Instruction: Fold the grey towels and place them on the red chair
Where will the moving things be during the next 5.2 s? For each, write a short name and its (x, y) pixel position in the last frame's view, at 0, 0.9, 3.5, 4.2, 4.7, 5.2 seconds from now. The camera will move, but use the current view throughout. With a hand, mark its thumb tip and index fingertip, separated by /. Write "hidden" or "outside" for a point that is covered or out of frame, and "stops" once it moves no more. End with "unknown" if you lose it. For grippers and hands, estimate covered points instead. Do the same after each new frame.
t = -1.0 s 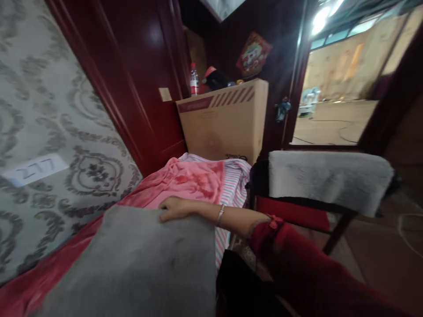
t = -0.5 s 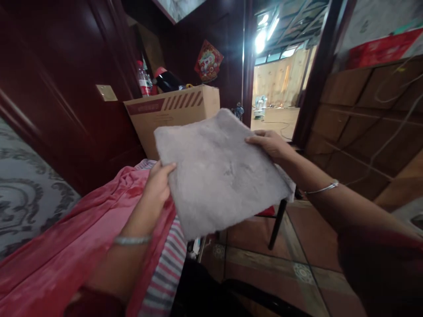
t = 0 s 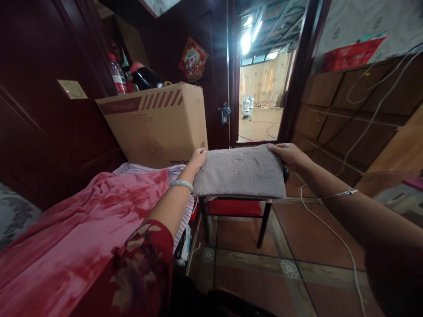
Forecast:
pink fleece blanket: (76, 231) (76, 231) (95, 309) outside outside outside
left hand: (207, 152)/(209, 148) (195, 184)/(200, 175) unknown
right hand: (262, 148)/(269, 154) (249, 160)/(249, 153) (106, 287)/(101, 276) (106, 287)/(105, 275) unknown

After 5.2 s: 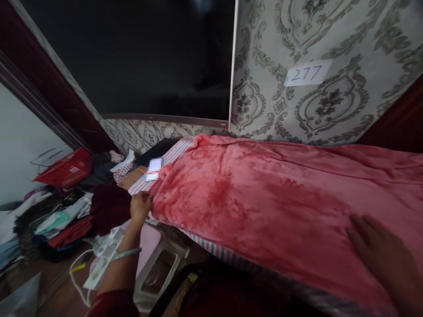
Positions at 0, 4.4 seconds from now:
pink fleece blanket: (301, 203) (275, 199)
left hand: (151, 195)/(151, 195) (159, 191)/(154, 195)
right hand: (349, 229)/(344, 218) (370, 276)/(342, 252)

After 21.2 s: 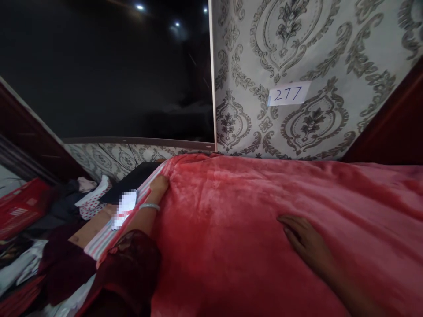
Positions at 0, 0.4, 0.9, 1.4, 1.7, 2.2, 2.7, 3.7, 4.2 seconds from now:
pink fleece blanket: (288, 216) (293, 221) (293, 238) (297, 248) (310, 258) (287, 229) stops
left hand: (165, 179)/(162, 180) (163, 181)/(159, 181) (148, 199)/(150, 196) (136, 217)/(135, 219) (131, 220)/(131, 215) (206, 201)/(205, 188) (216, 220)/(218, 204) outside unknown
right hand: (285, 227)/(276, 220) (286, 228)/(277, 221) (285, 228)/(277, 221) (284, 228)/(276, 221) (282, 225)/(273, 218) (301, 232)/(290, 218) (396, 272)/(375, 249) outside outside

